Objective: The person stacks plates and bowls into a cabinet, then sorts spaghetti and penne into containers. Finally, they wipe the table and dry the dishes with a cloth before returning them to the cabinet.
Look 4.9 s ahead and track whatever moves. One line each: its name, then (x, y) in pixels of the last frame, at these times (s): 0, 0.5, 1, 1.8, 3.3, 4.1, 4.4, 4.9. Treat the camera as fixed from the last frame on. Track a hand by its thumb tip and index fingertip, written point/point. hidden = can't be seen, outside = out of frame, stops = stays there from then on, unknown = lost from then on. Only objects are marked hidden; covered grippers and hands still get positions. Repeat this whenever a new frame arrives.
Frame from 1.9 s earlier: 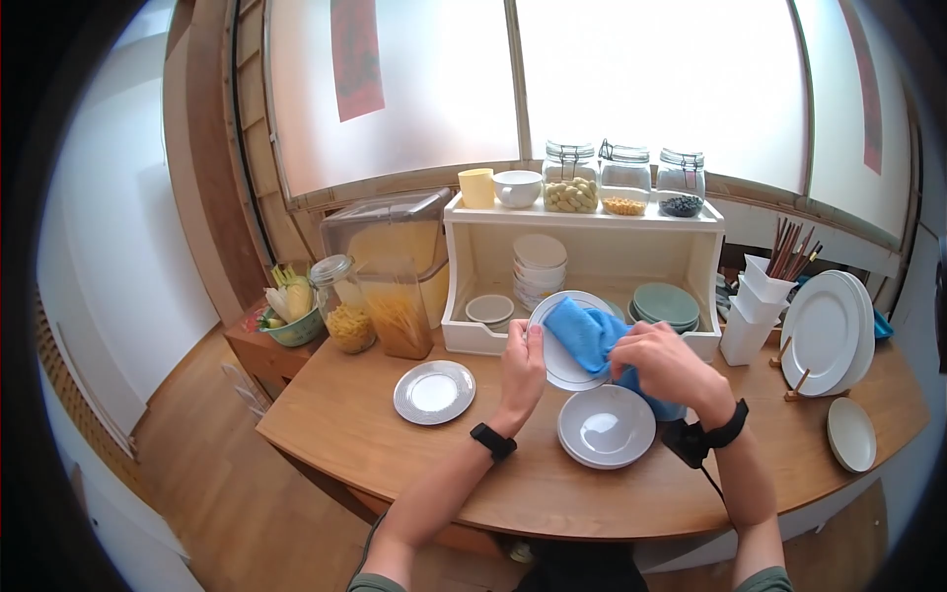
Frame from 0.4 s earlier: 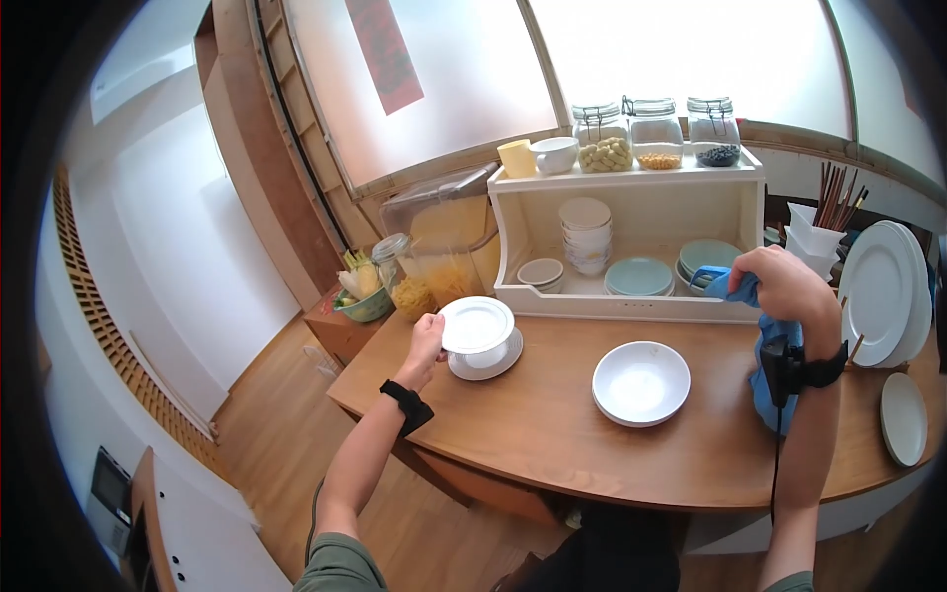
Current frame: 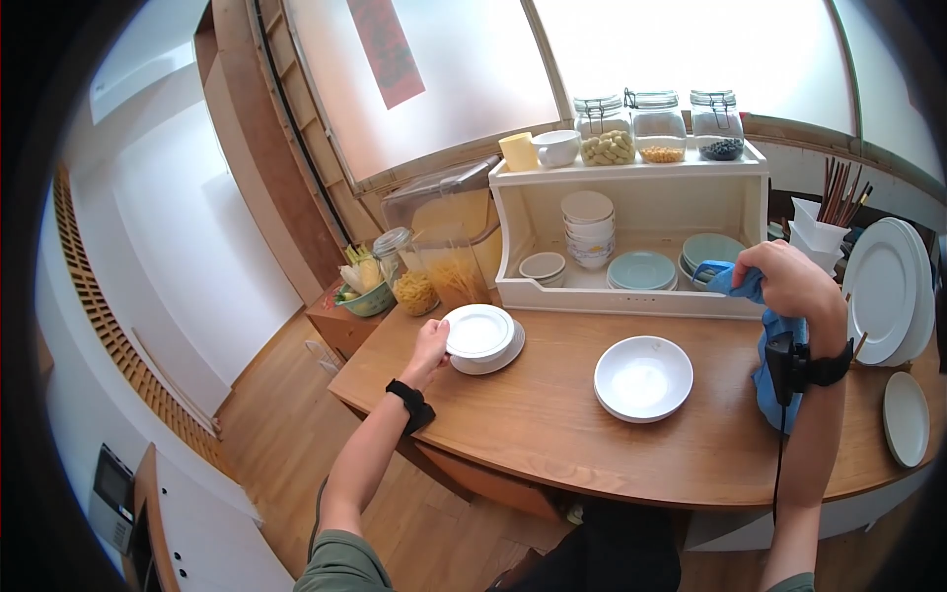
blue cloth: (769, 343) (769, 344) (768, 342) (768, 351) (759, 354) stops
left hand: (443, 318)/(449, 330) (451, 322)/(455, 335) (461, 332)/(460, 345) (465, 337)/(450, 340) (469, 333)/(446, 330) (499, 365)/(480, 319) (490, 375)/(478, 322) (641, 366)/(612, 351)
right hand: (773, 290)/(746, 283) (770, 291)/(741, 284) (770, 294)/(738, 284) (760, 301)/(730, 293) (743, 307)/(719, 302) (744, 309)/(716, 301) stops

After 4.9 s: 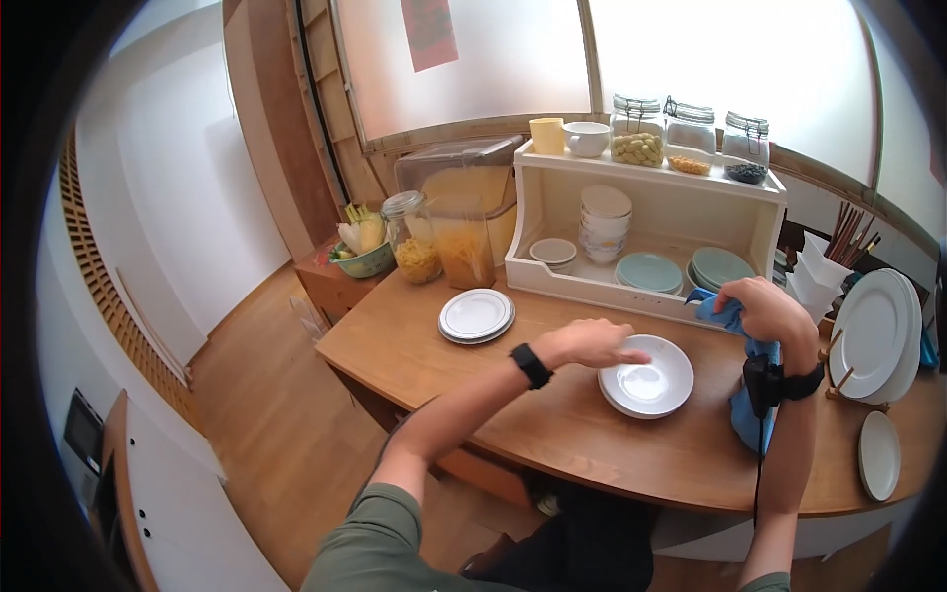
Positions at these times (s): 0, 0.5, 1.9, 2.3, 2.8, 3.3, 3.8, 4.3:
blue cloth: (753, 367) (746, 364) (678, 292) (633, 280) (655, 252) (656, 251) (634, 285) (663, 252)
shallow white bowl: (647, 373) (642, 372) (643, 295) (643, 291) (645, 302) (643, 303) (628, 278) (635, 290)
left hand: (649, 363)/(619, 345) (623, 355)/(607, 349) (613, 283)/(615, 281) (598, 273)/(602, 270) (613, 282)/(617, 282) (612, 281)/(617, 282) (587, 268)/(594, 271) (599, 273)/(606, 274)
right hand: (753, 318)/(724, 309) (742, 320)/(716, 311) (687, 309)/(666, 293) (647, 327)/(626, 319) (669, 301)/(649, 278) (664, 297)/(656, 289) (641, 335)/(628, 323) (675, 302)/(660, 280)

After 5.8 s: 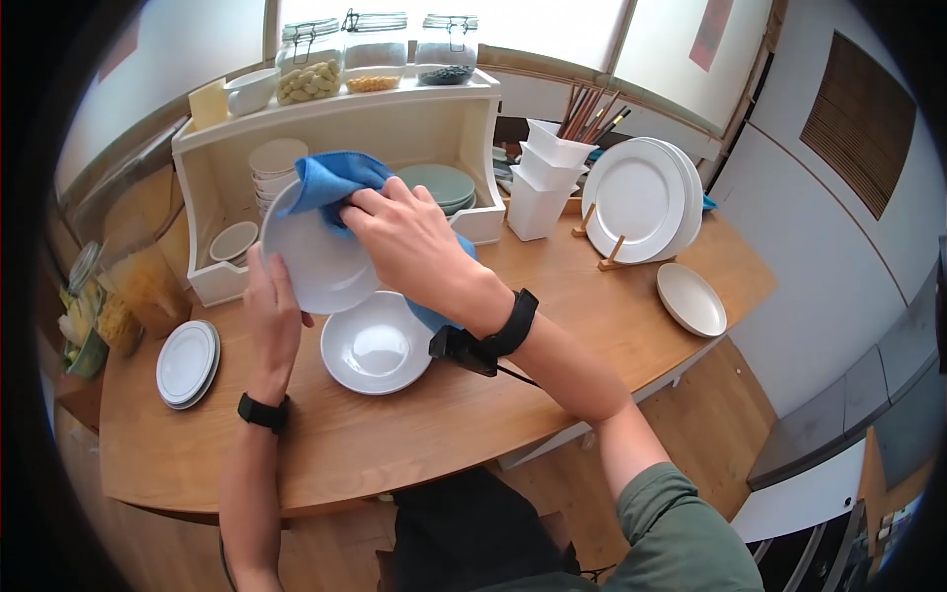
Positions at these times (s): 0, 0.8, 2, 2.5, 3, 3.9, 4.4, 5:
blue cloth: (340, 185) (352, 202) (501, 273) (516, 275) (526, 282) (522, 289) (508, 283) (347, 286)
shallow white bowl: (324, 249) (327, 250) (304, 242) (193, 282) (173, 340) (176, 355) stops
shallow white bowl: (377, 342) (377, 342) (377, 342) (377, 342) (377, 342) (377, 342) (379, 342) (321, 266)
left hand: (275, 252)/(284, 245) (276, 254)/(285, 252) (253, 250)/(265, 250) (156, 291)/(169, 296) (147, 356)/(158, 364) (242, 334)/(234, 332) (346, 320)/(339, 325) (289, 261)/(293, 259)
right hand: (376, 239)/(354, 219) (388, 241)/(361, 229) (492, 202)/(458, 183) (516, 194)/(475, 176) (527, 193)/(487, 164) (515, 202)/(472, 173) (503, 207)/(462, 183) (350, 293)/(305, 280)

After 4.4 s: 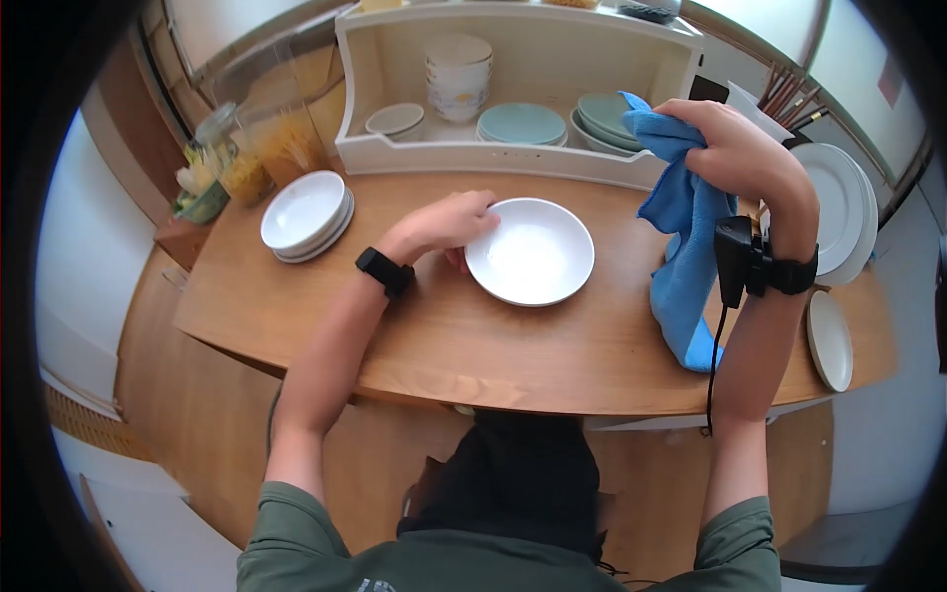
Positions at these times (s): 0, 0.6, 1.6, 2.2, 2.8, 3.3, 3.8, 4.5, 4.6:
blue cloth: (687, 237) (517, 180) (495, 145) (535, 150) (498, 146) (548, 116) (537, 123) (538, 106) (543, 108)
shallow white bowl: (530, 252) (498, 150) (513, 173) (509, 154) (490, 119) (497, 146) (484, 123) (496, 124) (505, 138)
left hand: (500, 219)/(491, 223) (456, 140)/(461, 141) (467, 151)/(485, 137) (481, 151)/(479, 130) (465, 132)/(447, 109) (454, 139)/(457, 108) (437, 130)/(435, 102) (450, 131)/(449, 99) (464, 140)/(464, 108)
right hand: (703, 154)/(664, 115) (517, 189)/(471, 162) (523, 168)/(479, 151) (536, 160)/(498, 130) (521, 179)/(475, 125) (560, 160)/(517, 128) (556, 173)/(526, 134) (578, 159)/(543, 122) (568, 156)/(534, 114)

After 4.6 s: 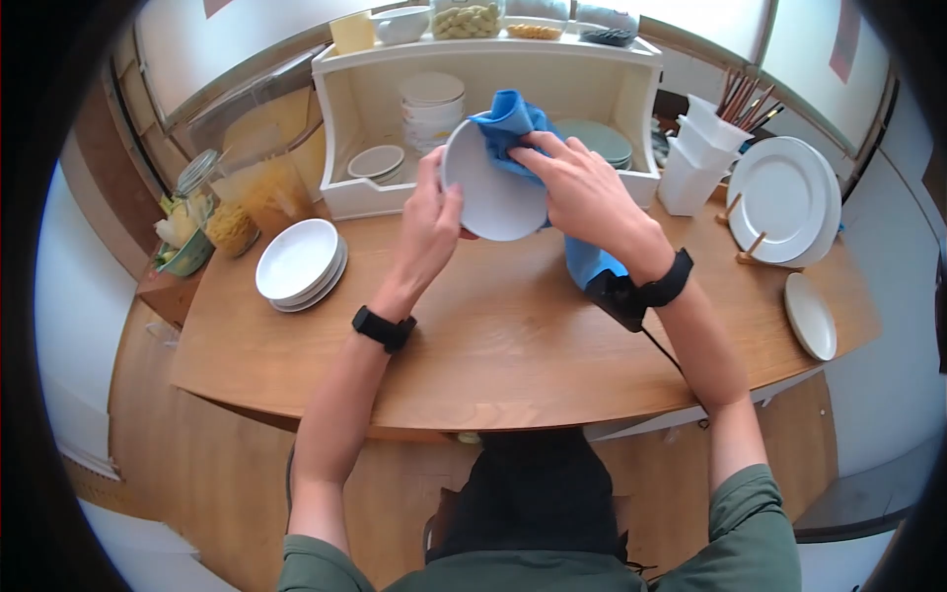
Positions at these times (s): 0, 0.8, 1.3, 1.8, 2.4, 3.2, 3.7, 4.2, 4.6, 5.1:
blue cloth: (525, 145) (526, 150) (499, 172) (493, 154) (486, 192) (638, 223) (639, 238) stops
shallow white bowl: (496, 178) (501, 181) (473, 156) (507, 192) (489, 171) (309, 197) (280, 233) (295, 251) (299, 251) (291, 255)
left hand: (457, 182)/(453, 150) (467, 182)/(462, 152) (431, 164)/(420, 136) (466, 191)/(468, 159) (445, 176)/(441, 152) (271, 213)/(274, 186) (245, 251)/(250, 229) (252, 264)/(251, 245) (266, 279)/(270, 276) (385, 193)/(361, 178)
right hand: (552, 188)/(518, 152) (537, 185)/(503, 140) (548, 207)/(508, 188) (521, 209)/(487, 190) (525, 234)/(477, 217) (628, 182)/(596, 169) (630, 198)/(597, 177) (630, 197)/(594, 171) (619, 193)/(588, 175) (632, 196)/(594, 173)

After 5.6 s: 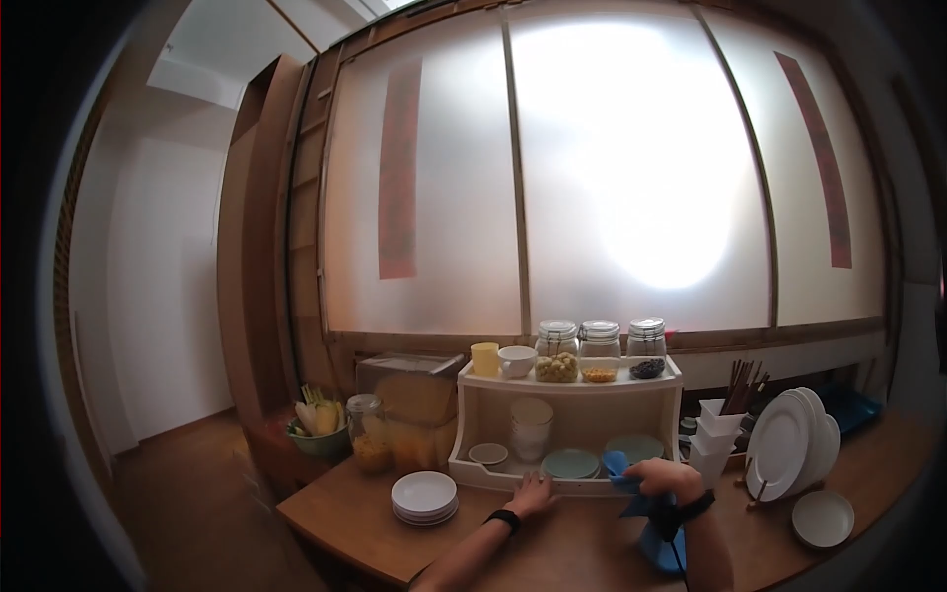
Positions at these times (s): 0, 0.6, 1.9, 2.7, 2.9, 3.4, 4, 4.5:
blue cloth: (653, 515) (644, 514) (645, 497) (560, 497) (590, 495) (560, 480) (566, 498) (586, 484)
small light-blue plate: (570, 463) (570, 463) (564, 454) (558, 486) (555, 485) (558, 500) stops
left hand: (559, 497)/(548, 475) (551, 493)/(545, 476) (551, 442)/(545, 446) (530, 477)/(531, 481) (532, 477)/(531, 480) (537, 485)/(537, 485) (529, 482)/(530, 480) (536, 483)/(536, 485)
right hand: (646, 488)/(623, 475) (644, 487)/(620, 479) (640, 469)/(620, 455) (570, 518)/(541, 499) (604, 501)/(583, 493) (566, 501)/(542, 482) (559, 510)/(536, 497) (578, 495)/(561, 473)

